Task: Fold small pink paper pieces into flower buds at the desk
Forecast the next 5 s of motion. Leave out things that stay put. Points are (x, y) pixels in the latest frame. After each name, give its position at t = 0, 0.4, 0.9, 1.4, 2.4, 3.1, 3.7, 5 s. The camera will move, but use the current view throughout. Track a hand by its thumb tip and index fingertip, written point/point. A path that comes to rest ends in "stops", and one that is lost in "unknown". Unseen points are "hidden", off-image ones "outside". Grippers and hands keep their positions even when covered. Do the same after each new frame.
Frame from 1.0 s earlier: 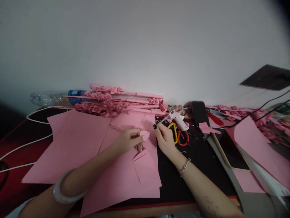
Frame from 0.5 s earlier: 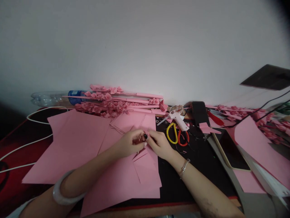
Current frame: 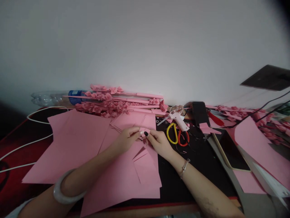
right hand: (147, 133)/(147, 143) (152, 132)/(146, 125) (151, 133)/(142, 128) (150, 134)/(142, 131) (151, 139)/(141, 133) (147, 134)/(150, 139) (150, 130)/(151, 135) (150, 134)/(144, 126)

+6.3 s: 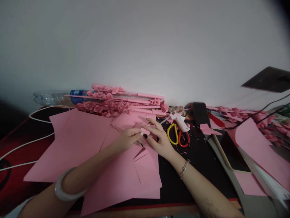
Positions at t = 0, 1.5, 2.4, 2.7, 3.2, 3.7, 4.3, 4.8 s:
small folded pink paper piece: (145, 131) (145, 130) (147, 141) (147, 141) (146, 136) (146, 138) (144, 134) (143, 134)
left hand: (146, 134)/(147, 138) (146, 134)/(147, 140) (148, 142)/(148, 147) (147, 142)/(149, 147) (145, 136)/(147, 140) (146, 136)/(146, 140) (147, 136)/(146, 136) (147, 136)/(145, 137)
right hand: (148, 136)/(142, 126) (151, 134)/(147, 122) (148, 135)/(149, 139) (147, 136)/(149, 141) (150, 132)/(153, 138) (150, 132)/(153, 139) (152, 130)/(148, 132) (150, 132)/(146, 132)

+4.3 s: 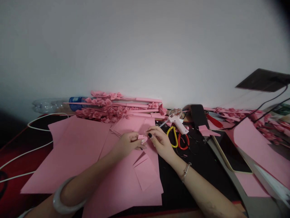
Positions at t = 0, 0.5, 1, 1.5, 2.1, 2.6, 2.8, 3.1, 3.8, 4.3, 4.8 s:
small folded pink paper piece: (143, 138) (142, 138) (141, 140) (140, 138) (145, 142) (143, 147) (145, 142) (143, 139) (144, 136) stops
left hand: (146, 140)/(145, 140) (146, 140)/(144, 142) (146, 142)/(144, 144) (145, 140)/(143, 142) (147, 144)/(147, 146) (148, 149)/(146, 152) (147, 145)/(146, 145) (145, 140)/(145, 140) (145, 137)/(142, 140) (144, 138)/(142, 141) (145, 139)/(144, 142)
right hand: (150, 134)/(147, 136) (149, 136)/(145, 136) (147, 139)/(142, 139) (148, 141)/(140, 137) (148, 137)/(148, 138) (145, 143)/(149, 150) (150, 134)/(150, 139) (151, 133)/(149, 138) (153, 133)/(150, 135) (151, 134)/(149, 136) (147, 138)/(147, 138)

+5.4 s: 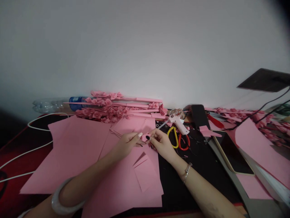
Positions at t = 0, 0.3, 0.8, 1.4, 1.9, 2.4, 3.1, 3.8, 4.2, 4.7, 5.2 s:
small folded pink paper piece: (145, 137) (145, 138) (145, 138) (145, 138) (145, 138) (144, 139) (143, 140) (143, 139) (143, 139) (141, 144) (142, 140)
left hand: (143, 134)/(143, 141) (143, 134)/(144, 141) (143, 135)/(145, 141) (143, 138)/(146, 143) (142, 138)/(145, 141) (142, 141)/(143, 145) (143, 143)/(143, 146) (142, 138)/(141, 134) (145, 142)/(143, 132) unknown
right hand: (148, 136)/(149, 137) (148, 136)/(150, 137) (148, 136)/(149, 137) (147, 137)/(150, 138) (148, 137)/(150, 138) (146, 138)/(148, 140) (146, 141)/(147, 145) (147, 136)/(148, 144) (147, 137)/(150, 144) (145, 144)/(148, 150) (147, 138)/(149, 143)

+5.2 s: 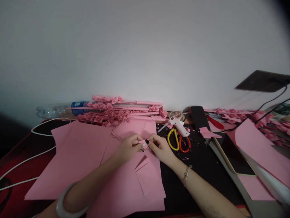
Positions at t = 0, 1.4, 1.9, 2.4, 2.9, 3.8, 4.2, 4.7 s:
small folded pink paper piece: (143, 144) (144, 142) (145, 143) (142, 140) (142, 140) (144, 144) (145, 144) (146, 150)
left hand: (146, 145)/(144, 144) (146, 140)/(144, 143) (145, 139)/(145, 143) (142, 136)/(143, 138) (146, 141)/(145, 141) (148, 147)/(146, 150) (147, 146)/(146, 151) (148, 151)/(148, 155)
right hand: (148, 141)/(150, 146) (150, 141)/(146, 140) (150, 140)/(146, 141) (150, 145)/(141, 139) (150, 141)/(146, 135) (148, 143)/(140, 138) (149, 143)/(142, 141) (144, 147)/(145, 148)

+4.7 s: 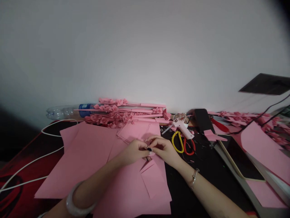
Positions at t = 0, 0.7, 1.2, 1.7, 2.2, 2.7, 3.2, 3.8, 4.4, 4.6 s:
small folded pink paper piece: (151, 152) (152, 149) (151, 151) (151, 154) (151, 146) (148, 139) (149, 142) (147, 141) (149, 149) (150, 150)
left hand: (153, 152)/(152, 157) (153, 150)/(154, 152) (154, 153)/(152, 154) (153, 155)/(152, 157) (153, 148)/(151, 151) (150, 141)/(149, 143) (151, 143)/(150, 145) (150, 143)/(149, 146) (152, 150)/(152, 153) (153, 152)/(152, 155)
right hand: (149, 148)/(149, 150) (158, 143)/(149, 149) (150, 147)/(157, 154) (151, 148)/(157, 154) (158, 138)/(155, 143) (160, 139)/(151, 138) (159, 141)/(150, 139) (158, 144)/(148, 142) (152, 145)/(154, 151) (152, 147)/(155, 154)

